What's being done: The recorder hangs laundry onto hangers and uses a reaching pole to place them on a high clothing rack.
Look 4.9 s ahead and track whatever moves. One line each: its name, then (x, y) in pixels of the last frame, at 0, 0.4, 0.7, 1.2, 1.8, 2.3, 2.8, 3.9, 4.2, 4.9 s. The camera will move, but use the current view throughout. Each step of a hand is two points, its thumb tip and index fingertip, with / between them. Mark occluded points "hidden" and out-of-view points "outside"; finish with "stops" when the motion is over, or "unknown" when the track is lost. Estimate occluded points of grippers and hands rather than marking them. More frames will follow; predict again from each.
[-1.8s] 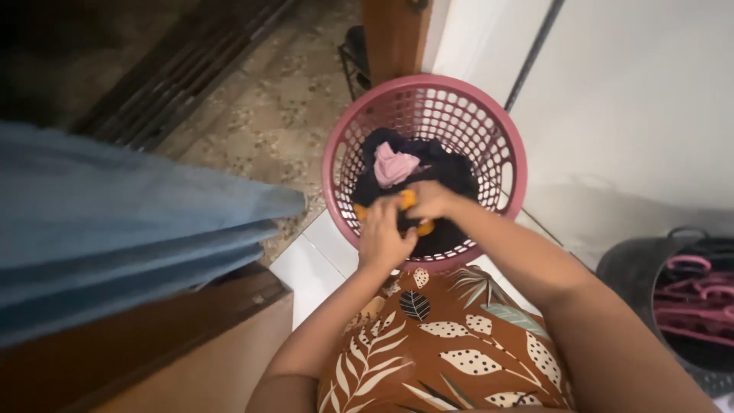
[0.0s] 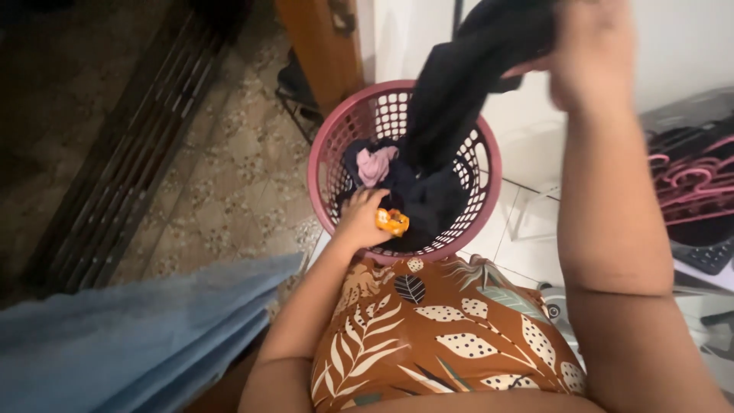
black collared garment: (464, 80) (452, 67) (419, 90) (413, 68) (441, 66) (403, 203) (357, 225) (392, 79) (394, 195) (472, 198)
small orange patterned cloth: (392, 221) (390, 273) (390, 273) (390, 273) (390, 273) (390, 273) (390, 273) (390, 273) hidden hidden
left hand: (391, 228)/(387, 186) (421, 146)/(402, 144) (411, 84)/(410, 62) (311, 56)/(346, 21) (265, 6)/(307, 7) (402, 164)/(378, 120) (326, 149)/(332, 105) (156, 33)/(118, 2) (403, 119)/(400, 94) (450, 168)/(462, 153)
right hand: (559, 1)/(540, 1) outside (438, 163)/(450, 84) (463, 96)/(476, 44) (585, 53)/(575, 25) (406, 150)/(381, 125) (386, 232)/(356, 203) (590, 11)/outside (416, 178)/(433, 105) (561, 175)/(545, 183)

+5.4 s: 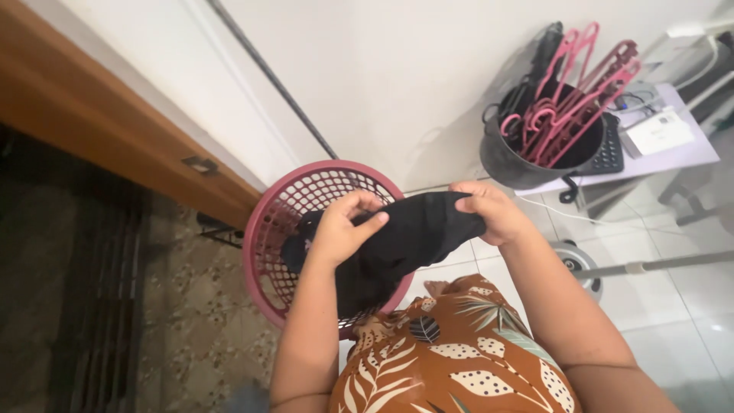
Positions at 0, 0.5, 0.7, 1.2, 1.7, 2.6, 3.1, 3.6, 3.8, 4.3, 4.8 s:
black collared garment: (396, 243) (430, 248) (448, 226) (423, 182) (418, 184) (392, 220) (390, 233) (380, 238) (368, 241) (361, 239) (350, 234)
pink plastic hanger: (591, 115) (591, 115) (591, 115) (582, 89) (580, 99) (609, 80) (430, 230) (351, 298) (328, 304) (300, 311) (293, 296)
left hand: (385, 217)/(381, 210) (457, 215)/(456, 210) (458, 186)/(460, 195) (416, 138)/(425, 151) (404, 146)/(416, 157) (362, 178)/(388, 185) (362, 204)/(368, 200) (358, 224)/(365, 229) (350, 232)/(359, 235) (323, 231)/(338, 224) (317, 234)/(323, 216)
right hand: (461, 205)/(453, 206) (473, 213)/(477, 216) (478, 191)/(480, 194) (517, 137)/(532, 117) (542, 125)/(540, 124) (564, 95)/(555, 95) (465, 201)/(458, 209) (385, 266)/(381, 280) (367, 274)/(364, 288) (342, 277)/(340, 292) (332, 263)/(331, 279)

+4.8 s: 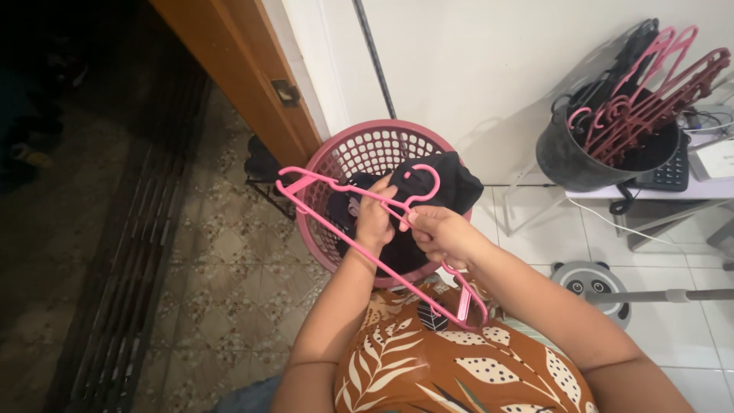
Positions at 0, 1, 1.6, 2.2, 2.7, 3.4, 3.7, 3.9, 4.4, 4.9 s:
black collared garment: (427, 195) (388, 235) (423, 211) (442, 195) (409, 165) (392, 201) (399, 201) (391, 203) (368, 182) (325, 166)
pink plastic hanger: (384, 229) (440, 217) (501, 187) (510, 160) (464, 96) (363, 159) (377, 152) (364, 159) (301, 175) (149, 79)
long metal reaching pole: (376, 60) (376, 60) (376, 60) (376, 60) (376, 60) (376, 60) (376, 60) (376, 60) outside (386, 33)
left hand: (395, 188)/(403, 173) (410, 193)/(421, 197) (381, 204)/(391, 180) (410, 186)/(394, 164) (376, 142)/(358, 130) (285, 215)/(286, 192) (335, 213)/(314, 192) (321, 212)/(305, 203) (285, 251)/(263, 255) (109, 216)/(55, 226)
right hand: (412, 215)/(407, 230) (431, 215)/(440, 206) (502, 169)/(516, 164) (514, 142)/(528, 148) (435, 186)/(446, 153) (506, 162)/(480, 146) (436, 132)/(430, 119) (429, 121)/(418, 111) (344, 68)/(334, 64) (453, 113)/(443, 120)

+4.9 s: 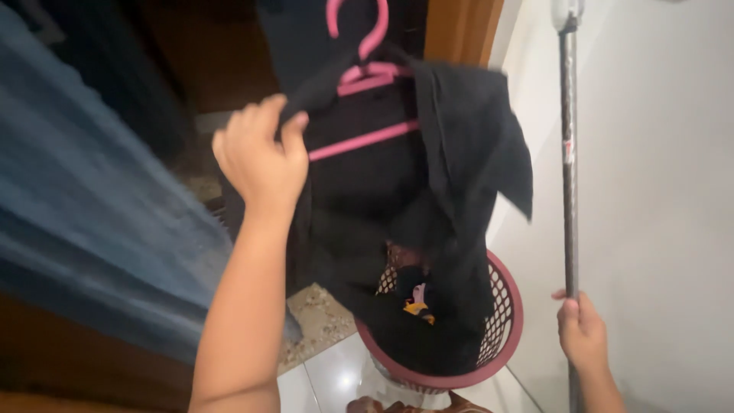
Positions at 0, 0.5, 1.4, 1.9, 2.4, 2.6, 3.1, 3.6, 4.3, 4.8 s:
black collared garment: (401, 195) (339, 121) (272, 85) (248, 5) (302, 40) (378, 52) hidden hidden hidden hidden
pink plastic hanger: (367, 86) (324, 35) hidden hidden hidden hidden hidden hidden hidden hidden
long metal reaching pole: (570, 195) (434, 179) (338, 202) (299, 126) (323, 160) (344, 167) (392, 117) (411, 75) (446, 47) (470, 5)
left hand: (300, 117)/(283, 103) outside (379, 294)/(390, 275) (309, 192)/(308, 173) (306, 144)/(309, 110) (326, 203)/(334, 183) (347, 261)/(353, 262) (351, 183)/(363, 193) (423, 104)/(440, 103) (377, 104)/(388, 103)
right hand: (569, 299)/(557, 298) (446, 342)/(439, 335) (313, 65)/(311, 60) (291, 150)/(289, 142) (314, 261)/(318, 280) (326, 255)/(329, 259) (351, 195)/(357, 202) (367, 171)/(373, 163) (401, 146)/(416, 137) (446, 67)/(465, 58)

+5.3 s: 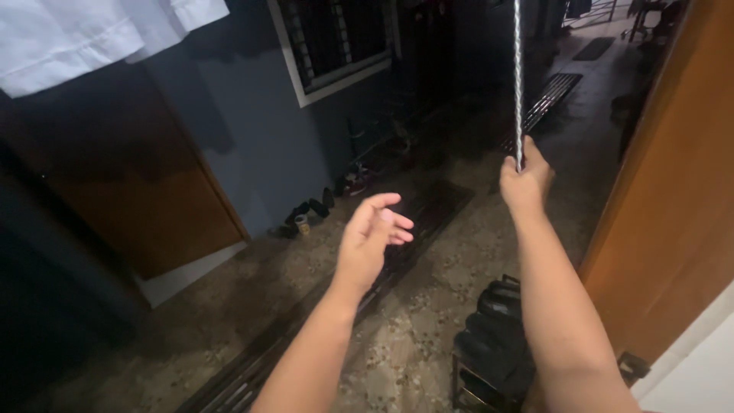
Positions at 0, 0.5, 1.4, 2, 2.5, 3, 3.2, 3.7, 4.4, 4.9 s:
long metal reaching pole: (518, 86) (501, 68) (506, 52) (493, 64) (478, 71) (481, 118) (496, 156) (478, 331) outside outside
left hand: (386, 214)/(397, 200) (354, 206)/(368, 193) (346, 225)/(361, 214) (325, 230)/(338, 222) (311, 240)/(324, 232) (307, 268)/(319, 260) (337, 283)/(349, 274) (485, 313)/(500, 296) outside outside
right hand: (510, 157)/(526, 135) (498, 129)/(509, 105) (500, 98)/(507, 67) (494, 125)/(502, 97) (478, 133)/(487, 107) (477, 224)/(490, 198) (487, 273)/(501, 244) outside outside outside

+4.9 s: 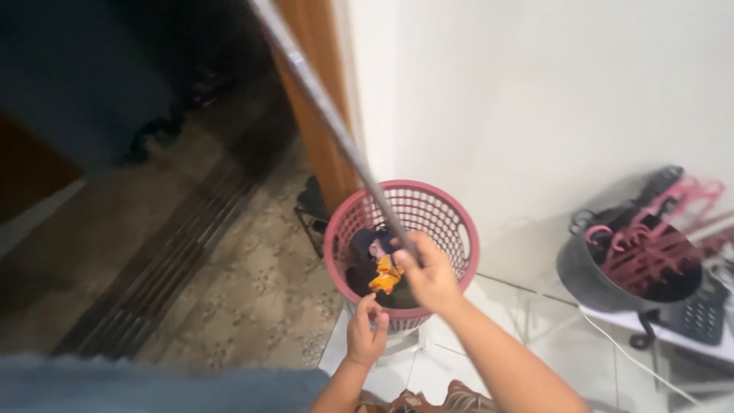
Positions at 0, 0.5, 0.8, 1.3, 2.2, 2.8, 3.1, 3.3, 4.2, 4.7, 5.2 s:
long metal reaching pole: (344, 138) (552, 170) (556, 127) (465, 97) (414, 160) stops
pink laundry basket: (401, 252) (401, 252) (401, 252) (406, 231) (398, 227) (397, 243) (401, 245) (405, 245) (406, 243) (393, 250) (397, 247)
small orange patterned cloth: (385, 275) (385, 275) (385, 275) (385, 275) (385, 275) (385, 275) (385, 275) (385, 275) (405, 260) (409, 271) (420, 258)
left hand: (385, 312)/(373, 291) (413, 287)/(410, 285) (404, 286)/(400, 284) (406, 280)/(398, 276) (422, 290)/(408, 289) (343, 283)/(327, 277) (348, 290)/(335, 280) (352, 289)/(341, 280) (354, 288)/(342, 278) (328, 280)/(322, 271) (329, 278)/(320, 270)
right hand: (398, 253)/(396, 241) (532, 178)/(538, 168) (510, 175)/(517, 164) (451, 133)/(453, 134) (421, 189)/(422, 162) (427, 282)/(424, 269) (431, 280)/(431, 270) (437, 280)/(437, 271) (422, 261)/(415, 259) (430, 290)/(425, 282) (370, 308)/(350, 280)

